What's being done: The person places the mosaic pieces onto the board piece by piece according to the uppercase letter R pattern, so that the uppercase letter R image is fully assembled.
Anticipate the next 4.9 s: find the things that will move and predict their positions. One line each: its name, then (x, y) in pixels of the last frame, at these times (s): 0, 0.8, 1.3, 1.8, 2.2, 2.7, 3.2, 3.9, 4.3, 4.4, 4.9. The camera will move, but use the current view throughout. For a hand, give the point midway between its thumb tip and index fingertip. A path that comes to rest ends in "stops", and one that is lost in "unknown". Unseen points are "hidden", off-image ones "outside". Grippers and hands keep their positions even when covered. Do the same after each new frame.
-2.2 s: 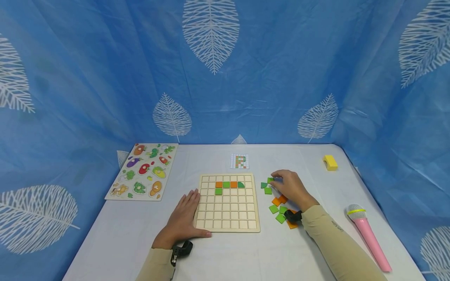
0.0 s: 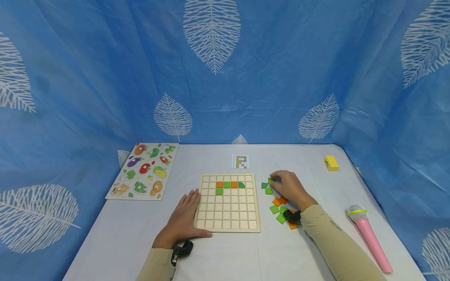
light green square tile: (271, 180) (271, 181) (271, 181) (271, 181) (271, 181) (271, 181) (267, 181) (260, 182) (244, 188) (242, 189) (241, 190)

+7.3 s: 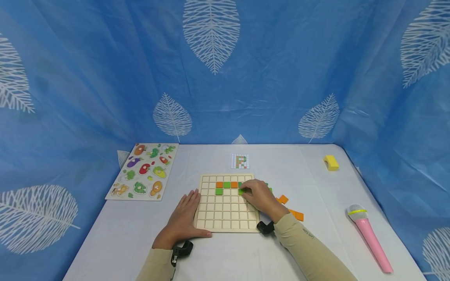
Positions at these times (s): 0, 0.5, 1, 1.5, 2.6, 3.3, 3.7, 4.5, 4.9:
right hand: (242, 193) (242, 192) (243, 192) (240, 191) (269, 179) (270, 180) (268, 181) (265, 184) (263, 185)

